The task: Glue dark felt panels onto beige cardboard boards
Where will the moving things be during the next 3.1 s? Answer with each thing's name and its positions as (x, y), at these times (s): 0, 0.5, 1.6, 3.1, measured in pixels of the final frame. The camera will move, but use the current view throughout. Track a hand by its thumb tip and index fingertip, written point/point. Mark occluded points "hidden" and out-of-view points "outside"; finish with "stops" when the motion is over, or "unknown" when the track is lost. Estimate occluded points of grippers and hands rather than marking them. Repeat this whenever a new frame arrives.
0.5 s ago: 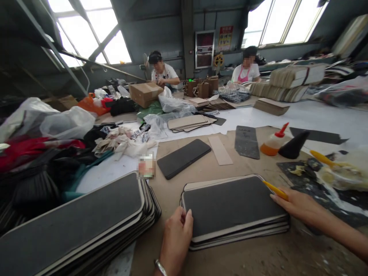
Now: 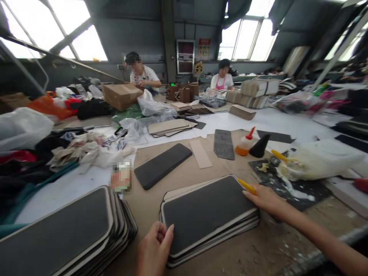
yellow-handled glue brush: (255, 192) (256, 193) (262, 202) (255, 198)
beige cardboard board: (206, 213) (206, 213) (212, 220) (202, 219)
left hand: (173, 226)/(167, 241) (173, 225)/(164, 241) (164, 230)/(165, 229) (160, 220)/(162, 223)
right hand: (246, 192)/(248, 195) (245, 192)/(248, 194) (254, 200)/(258, 209) (240, 200)/(248, 206)

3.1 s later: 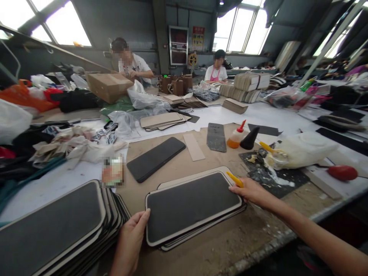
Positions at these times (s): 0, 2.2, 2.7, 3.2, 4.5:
yellow-handled glue brush: (241, 186) (117, 192) (117, 201) (187, 176) (179, 226)
dark felt panel: (193, 205) (10, 244) outside (10, 257) (10, 257)
beige cardboard board: (193, 207) outside outside (10, 259) (10, 259)
right hand: (228, 188)/(235, 193) (77, 194)/(105, 194) (90, 202)/(103, 208) (178, 164)/(182, 173) (177, 227)/(170, 227)

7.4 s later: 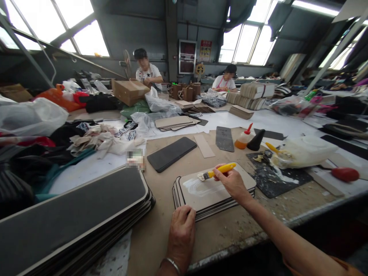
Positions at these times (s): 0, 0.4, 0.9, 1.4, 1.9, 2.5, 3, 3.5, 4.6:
yellow-handled glue brush: (217, 172) (255, 169) (209, 197) (226, 200) (270, 176) (250, 162) (214, 176) (215, 198) (269, 168)
right hand: (214, 169)/(215, 170) (248, 167)/(249, 169) (207, 193)/(206, 195) (224, 197)/(222, 198) (263, 174)/(263, 175) (246, 161)/(244, 162) (211, 176)/(209, 175) (212, 199)/(210, 199) (262, 167)/(260, 169)

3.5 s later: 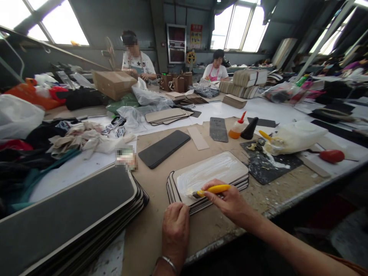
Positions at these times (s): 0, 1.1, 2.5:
yellow-handled glue brush: (209, 191) (263, 156) (252, 156)
right hand: (206, 193)/(204, 193) (256, 156)/(254, 157) (248, 155)/(248, 157)

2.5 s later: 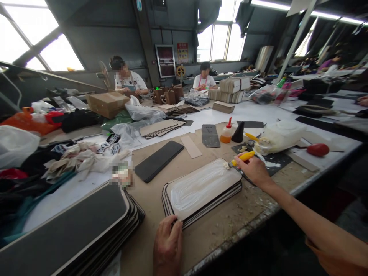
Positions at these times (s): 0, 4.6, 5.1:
yellow-handled glue brush: (240, 159) (270, 232) (306, 222)
dark felt panel: hidden (210, 213) (223, 212)
left hand: (178, 227)/(182, 223) (195, 217)/(187, 206) unknown
right hand: (236, 159)/(237, 160) (250, 225)/(236, 214) (275, 190)/(275, 206)

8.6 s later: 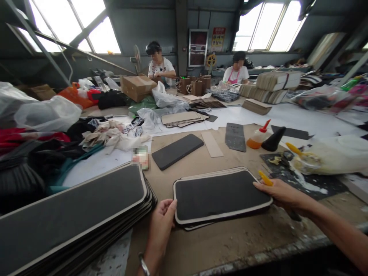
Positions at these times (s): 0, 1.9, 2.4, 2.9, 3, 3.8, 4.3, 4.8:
dark felt panel: (220, 195) hidden (235, 156) (222, 206) (221, 208) (218, 209) (220, 209) (217, 210)
beige cardboard board: (220, 197) hidden (232, 170) (221, 212) (222, 211) (222, 210) (219, 214) (218, 214)
left hand: (180, 199)/(178, 203) (227, 223)/(227, 208) (153, 195)/(174, 190) (180, 211)/(180, 209) (180, 212)/(180, 211) (179, 213)/(178, 212) (181, 226)/(175, 215) (180, 224)/(174, 214)

